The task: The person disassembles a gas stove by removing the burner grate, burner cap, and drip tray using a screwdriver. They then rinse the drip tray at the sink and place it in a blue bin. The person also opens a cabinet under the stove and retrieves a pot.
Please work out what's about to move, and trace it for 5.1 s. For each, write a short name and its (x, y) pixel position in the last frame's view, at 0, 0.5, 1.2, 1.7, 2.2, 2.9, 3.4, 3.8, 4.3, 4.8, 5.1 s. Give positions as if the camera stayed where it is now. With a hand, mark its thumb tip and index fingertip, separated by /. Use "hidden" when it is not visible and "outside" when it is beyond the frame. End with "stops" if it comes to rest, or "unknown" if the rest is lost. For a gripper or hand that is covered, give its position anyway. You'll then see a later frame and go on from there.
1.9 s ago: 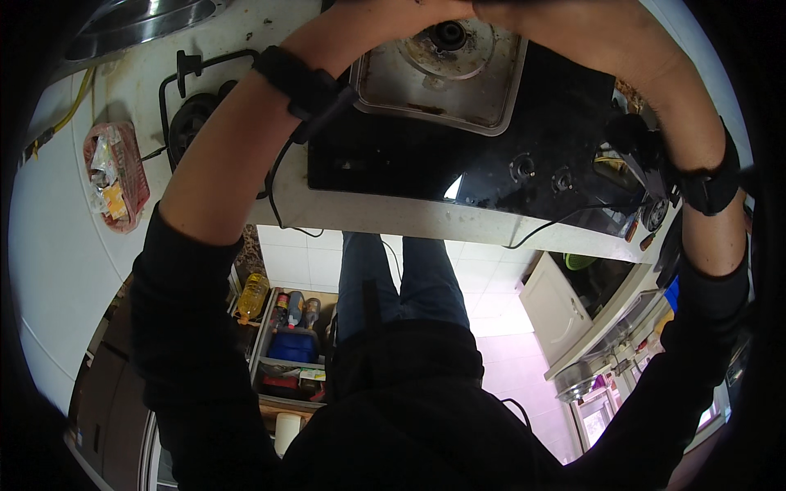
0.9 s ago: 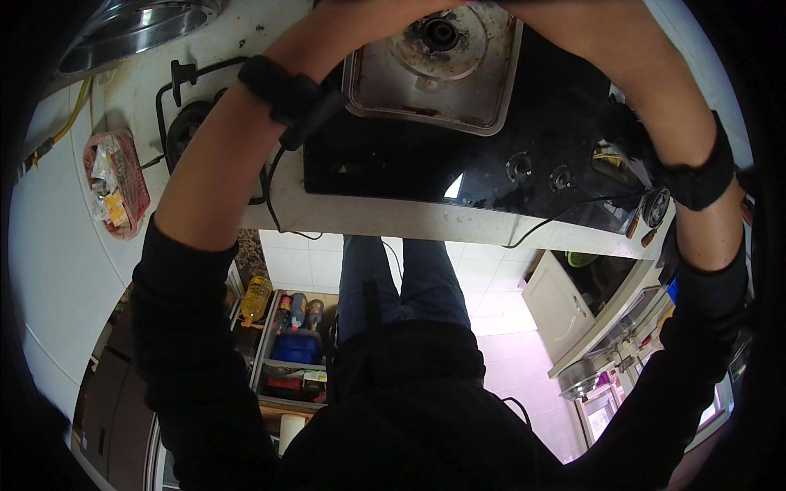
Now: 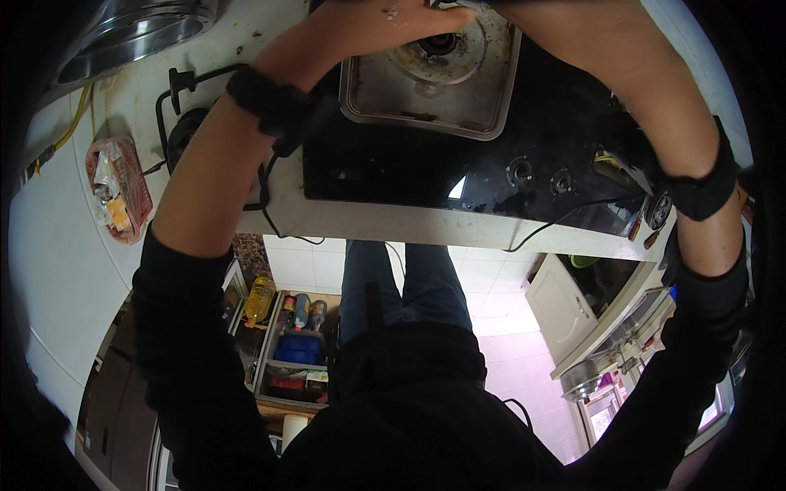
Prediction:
black and red screwdriver: hidden hidden (435, 7) (437, 4) outside outside (294, 13) outside (339, 89) (273, 136) (271, 140)
small dark screw: hidden hidden hidden hidden hidden hidden (263, 54) (261, 36) (235, 51) (235, 51) hidden
left hand: (469, 17)/outside (464, 9)/outside (411, 17)/(404, 5) (414, 26)/(412, 11) (418, 23)/(408, 10) (343, 24)/(329, 13) (266, 56)/(259, 46) (253, 54)/(244, 49) (231, 97)/(225, 83) (287, 222)/(288, 217) (303, 227)/(295, 238)
right hand: outside outside outside outside outside outside outside outside (354, 128)/(370, 99) (291, 181)/(276, 163) (333, 210)/(328, 186)

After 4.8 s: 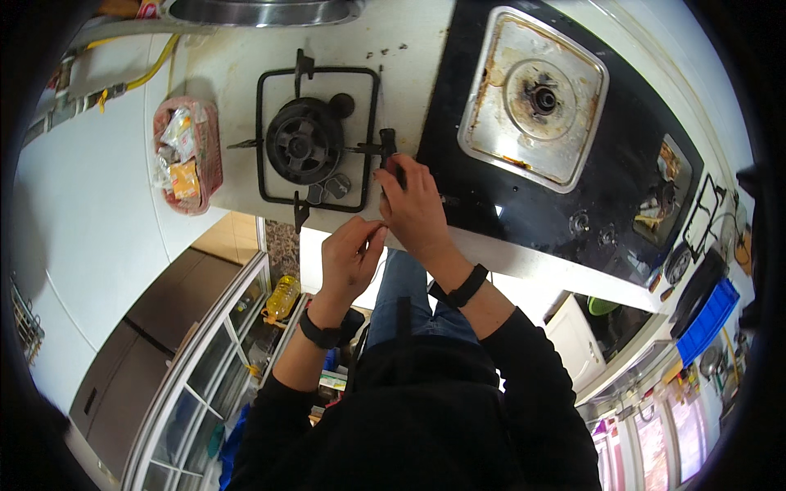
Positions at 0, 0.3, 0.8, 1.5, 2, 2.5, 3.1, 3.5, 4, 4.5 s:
orange-handled flat screwdriver: hidden (659, 277) (659, 277) (659, 277) (644, 302) (562, 253) (564, 222) (561, 229) (585, 237) (596, 189)
left hand: (382, 230)/(382, 226) (394, 238)/(383, 247) (503, 273)/(503, 272) (589, 320)/(594, 313) (564, 314)/(569, 305) (496, 254)/(499, 243) (494, 238)/(495, 225) (474, 169)/(475, 165) (463, 139)/(468, 142) (461, 143)/(467, 142)
right hand: (387, 193)/(380, 173) (426, 228)/(430, 206) (646, 305)/(651, 306) (649, 289)/(654, 291) (630, 300)/(631, 295) (548, 268)/(557, 248) (547, 237)/(560, 214) (548, 241)/(556, 221) (565, 244)/(565, 235) (566, 180)/(567, 189)

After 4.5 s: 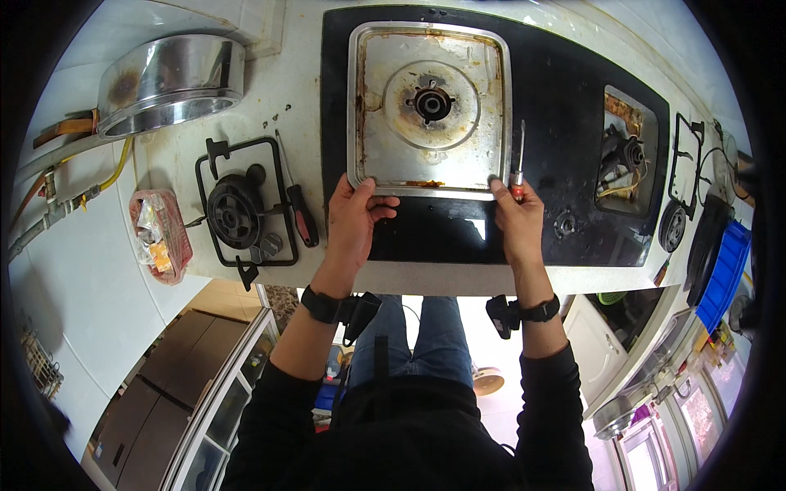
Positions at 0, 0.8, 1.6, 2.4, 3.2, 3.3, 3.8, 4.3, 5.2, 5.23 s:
square metal drip tray: (430, 108) (572, 213) (565, 252) (575, 304) (551, 317) (548, 312) (554, 327) (563, 343) (561, 330) (560, 330)
orange-handled flat screwdriver: (518, 179) (594, 304) (577, 329) (576, 389) (562, 386) (562, 382) (549, 388) (555, 402) (570, 401) (568, 400)
left hand: (367, 178)/(374, 175) (500, 271)/(504, 259) (502, 304)/(504, 288) (518, 312)/(518, 304) (499, 321)/(496, 318) (495, 320)/(493, 319) (501, 326)/(497, 315) (513, 339)/(513, 330) (418, 214)/(414, 199) (413, 199)/(409, 184)
right hand: (494, 180)/(497, 189) (582, 300)/(583, 303) (564, 328)/(568, 332) (559, 381)/(569, 374) (546, 381)/(542, 375) (544, 377)/(542, 371) (536, 377)/(531, 379) (541, 394)/(535, 394) (553, 385)/(555, 387) (551, 386)/(553, 388)

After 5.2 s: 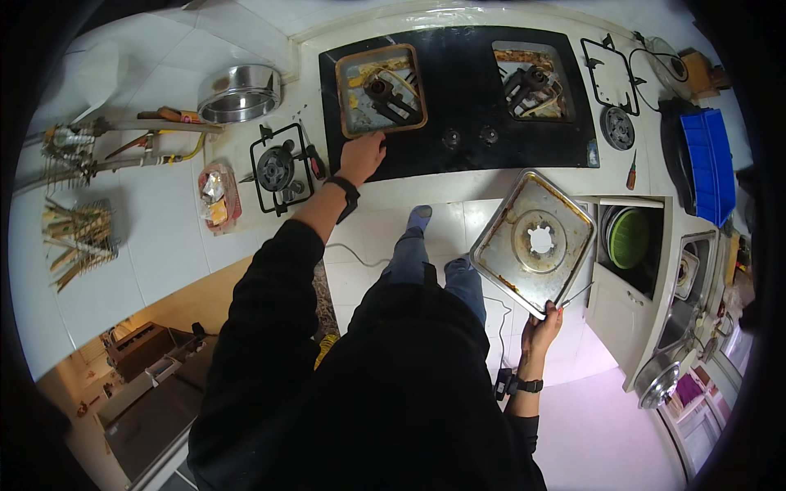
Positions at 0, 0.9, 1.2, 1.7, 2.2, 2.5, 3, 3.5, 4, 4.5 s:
square metal drip tray: (537, 241) (514, 234) (516, 227) (522, 229) (531, 242) (555, 262) (619, 328) (685, 340) (701, 308) (678, 279)
orange-handled flat screwdriver: (564, 303) (540, 300) (543, 294) (544, 299) (548, 313) (565, 332) (604, 379) (672, 377) (694, 340) (669, 310)
orange square rubber gasket: (382, 91) (380, 77) (378, 61) (364, 28) (404, 29) (459, 83) (595, 195) (682, 249) (720, 263) (716, 257)
left hand: (384, 149)/(380, 140) (367, 97)/(361, 95) (353, 69)/(345, 68) (344, 8)/(336, 9) outside (436, 22)/(416, 17) (609, 151)/(601, 146) (693, 229)/(692, 226) (724, 249)/(723, 245) (712, 243)/(711, 240)
right hand: (548, 303)/(551, 305) (526, 305)/(529, 303) (529, 300)/(531, 301) (534, 303)/(533, 305) (541, 311)/(536, 314) (539, 323)/(543, 321) (580, 357)/(580, 359) (658, 362)/(655, 364) (681, 328)/(679, 331) (657, 298)/(654, 299)

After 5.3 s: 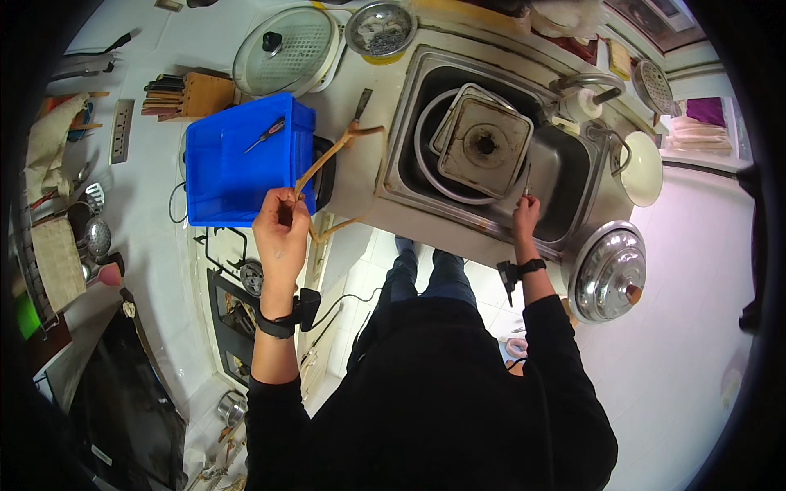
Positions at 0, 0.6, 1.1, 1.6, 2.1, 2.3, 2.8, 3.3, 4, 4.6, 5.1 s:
orange-handled flat screwdriver: (526, 191) (478, 225) (374, 175) (353, 175) stops
orange square rubber gasket: (334, 184) (383, 176) stops
left hand: (302, 201)/(299, 201) (388, 233)/(385, 223) (376, 245)/(368, 227) (362, 253)/(359, 239) (371, 258)/(366, 245) (372, 259)/(367, 247) (377, 265)/(373, 257) (434, 188)/(436, 194) (516, 129)/(513, 113) (509, 107)/(509, 96) (511, 119)/(511, 109)
right hand: (521, 194)/(523, 196) (474, 231)/(477, 227) (378, 181)/(389, 176) (557, 134)/(551, 138) (549, 124)/(544, 129) (547, 127)/(546, 130) (509, 174)/(514, 173) (525, 117)/(514, 114) (544, 118)/(535, 116) (505, 107)/(504, 100) (496, 112)/(499, 103)

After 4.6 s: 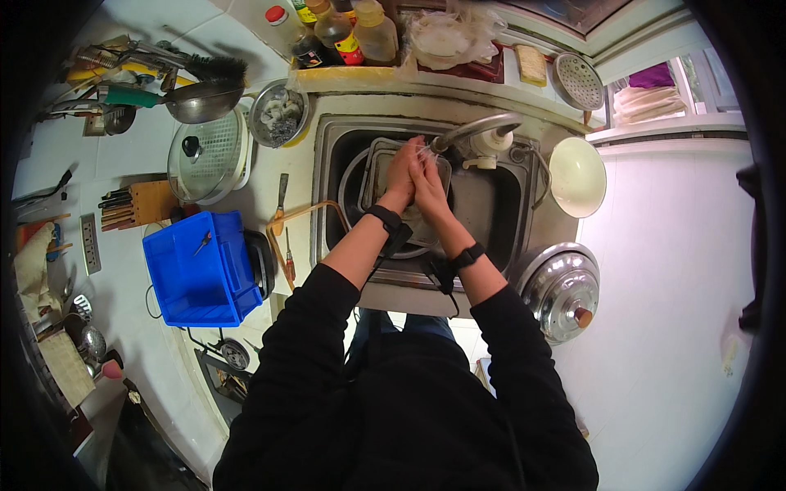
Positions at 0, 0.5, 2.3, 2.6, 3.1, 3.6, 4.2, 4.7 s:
square metal drip tray: (399, 196) (399, 196) (399, 205) (409, 195) (396, 214) (396, 214) (396, 214) hidden
left hand: (422, 155)/(421, 142) (429, 165)/(428, 153) (434, 265)/(431, 259) (401, 290)/(399, 286) (370, 395)/(374, 397) (416, 433)/(414, 434) (343, 450)/(341, 448) (305, 443)/(307, 443)
right hand: (411, 162)/(413, 151) (404, 169)/(411, 154) (450, 208)/(451, 193) (459, 208)/(451, 184) (428, 281)/(420, 264) (394, 306)/(393, 294) (308, 346)/(308, 337) (278, 328)/(285, 315)

